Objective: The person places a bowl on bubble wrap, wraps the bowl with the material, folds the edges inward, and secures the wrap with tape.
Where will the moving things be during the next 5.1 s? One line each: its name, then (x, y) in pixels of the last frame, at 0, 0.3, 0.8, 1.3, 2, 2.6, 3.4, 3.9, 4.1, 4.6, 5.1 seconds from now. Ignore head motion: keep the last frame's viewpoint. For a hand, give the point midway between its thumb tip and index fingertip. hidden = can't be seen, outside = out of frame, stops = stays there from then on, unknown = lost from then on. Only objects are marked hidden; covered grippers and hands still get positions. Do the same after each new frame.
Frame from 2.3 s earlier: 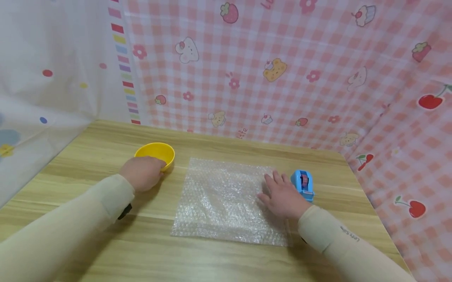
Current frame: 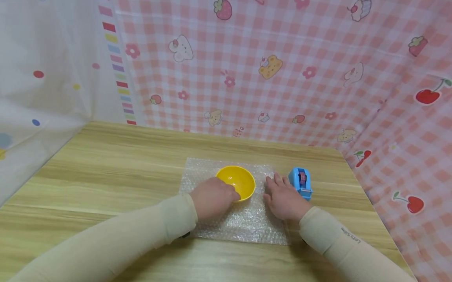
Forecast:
left hand: (230, 200) (230, 202) (231, 203) (233, 204) (224, 181) (201, 168) (218, 184) (220, 195) stops

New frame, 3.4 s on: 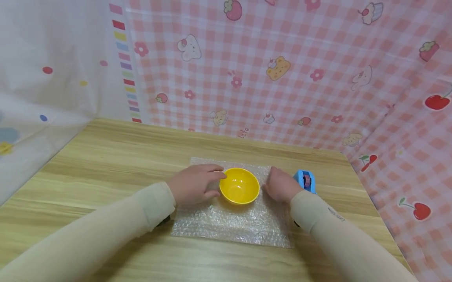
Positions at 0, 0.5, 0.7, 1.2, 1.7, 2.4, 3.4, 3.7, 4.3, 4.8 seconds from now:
left hand: (223, 184) (225, 195) (225, 196) (225, 196) (226, 196) (226, 196) (227, 194) (227, 185) (199, 167) (196, 167)
right hand: (264, 178) (266, 168) (266, 166) (255, 173) (244, 174) (238, 181) unknown

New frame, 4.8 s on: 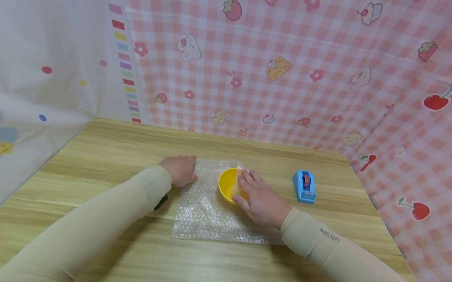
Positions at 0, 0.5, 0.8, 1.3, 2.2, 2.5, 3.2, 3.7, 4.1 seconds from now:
left hand: (195, 167) (197, 167) (198, 165) (204, 161) (209, 165) (212, 166) (225, 170) (230, 179) (232, 181)

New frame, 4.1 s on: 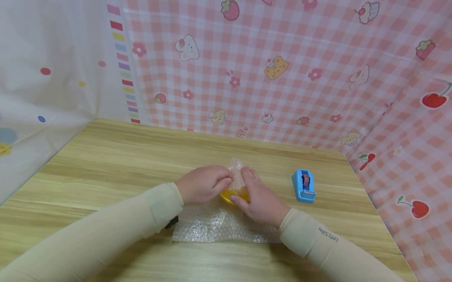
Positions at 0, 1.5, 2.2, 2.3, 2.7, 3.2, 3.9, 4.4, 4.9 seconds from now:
right hand: (235, 179) (237, 183) (238, 185) (240, 185) (252, 180) (257, 186) (256, 193) (264, 212) (272, 224)

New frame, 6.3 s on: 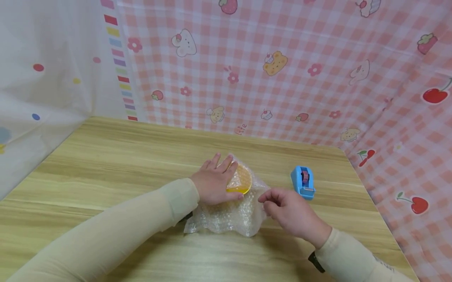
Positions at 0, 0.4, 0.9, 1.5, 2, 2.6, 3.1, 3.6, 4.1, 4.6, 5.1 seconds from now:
clear bubble wrap sheet: (231, 205) (227, 205) (226, 205) (224, 204) (221, 203) (219, 203) (217, 203) (215, 201) (214, 201) (213, 199) (212, 197)
right hand: (260, 200) (255, 195) (245, 193) (240, 178) (237, 174) (233, 163) (229, 161) (229, 161) (225, 161) (226, 163) (228, 164)

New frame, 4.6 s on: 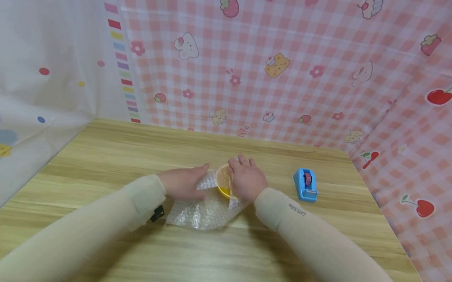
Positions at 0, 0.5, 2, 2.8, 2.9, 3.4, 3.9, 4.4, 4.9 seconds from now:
clear bubble wrap sheet: (215, 201) (214, 199) (215, 198) (215, 197) (216, 197) (220, 195) (222, 194) (225, 194) (227, 194)
left hand: (207, 178) (195, 187) (179, 200) (194, 189) (197, 186) (207, 179) (210, 176) (217, 174) (220, 173)

